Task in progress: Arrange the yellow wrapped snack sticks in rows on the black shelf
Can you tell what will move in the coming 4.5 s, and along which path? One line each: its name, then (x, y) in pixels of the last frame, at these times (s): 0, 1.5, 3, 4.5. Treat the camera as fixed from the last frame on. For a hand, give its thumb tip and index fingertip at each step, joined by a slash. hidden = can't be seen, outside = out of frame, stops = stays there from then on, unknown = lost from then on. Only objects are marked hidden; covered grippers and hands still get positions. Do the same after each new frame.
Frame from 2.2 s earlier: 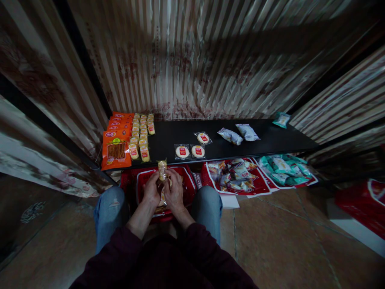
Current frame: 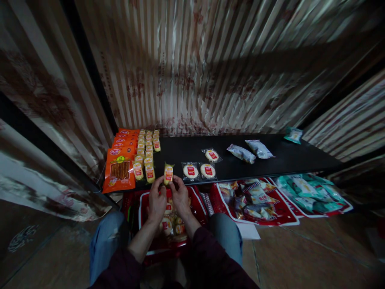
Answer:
yellow wrapped snack stick: (168, 174) (161, 154) (158, 149) (157, 149)
left hand: (165, 187)/(165, 178) (165, 161)/(165, 157) unknown
right hand: (171, 182)/(170, 176) (166, 162)/(164, 157) (163, 156)/(161, 150) (165, 160)/(163, 152)

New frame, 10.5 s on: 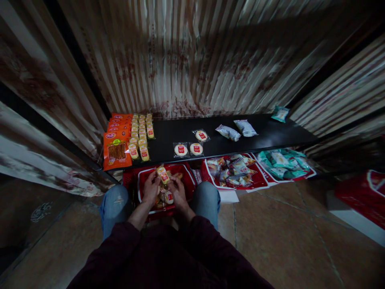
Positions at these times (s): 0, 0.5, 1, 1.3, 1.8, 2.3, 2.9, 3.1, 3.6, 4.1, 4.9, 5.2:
right hand: (169, 182)/(169, 180) (167, 181)/(169, 178) (168, 181)/(168, 175) (168, 181)/(167, 175) (168, 182)/(165, 176) (166, 186)/(160, 178) (162, 189)/(156, 185) (162, 189)/(155, 185) (163, 187)/(160, 178) (162, 185)/(164, 176) (169, 181)/(168, 174) (169, 178)/(168, 172)

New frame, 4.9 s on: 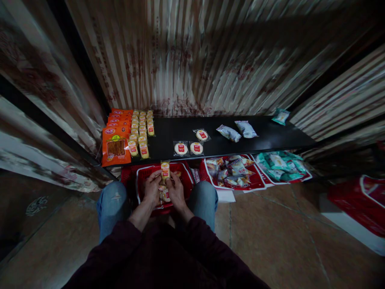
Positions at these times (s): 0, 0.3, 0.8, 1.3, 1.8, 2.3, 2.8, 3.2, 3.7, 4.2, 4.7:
yellow wrapped snack stick: (165, 171) (166, 169) (164, 164) (163, 158) (162, 153) (161, 148) (158, 141) (156, 138) (154, 137) stops
left hand: (163, 177)/(162, 172) (162, 176)/(162, 170) (162, 172)/(160, 165) (161, 166)/(160, 158) (159, 161)/(158, 153) (158, 157)/(159, 149) (159, 146)/(160, 142) (159, 142)/(159, 137) (158, 139)/(158, 135) (159, 139)/(160, 136) (161, 139)/(162, 135)
right hand: (168, 179)/(168, 172) (168, 177)/(168, 170) (166, 172)/(167, 166) (165, 163)/(165, 160) (165, 158)/(164, 155) (163, 154)/(163, 151) unknown

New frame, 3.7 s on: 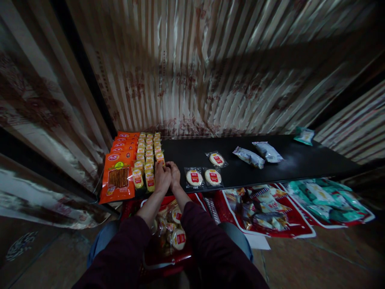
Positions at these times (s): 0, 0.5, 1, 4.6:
left hand: (166, 168)/(166, 162) (167, 167)/(168, 163) (169, 167)/(171, 162) (159, 224)/(160, 223)
right hand: (167, 168)/(165, 166) (165, 166)/(163, 166) (166, 167)/(163, 164) (165, 219)/(165, 210)

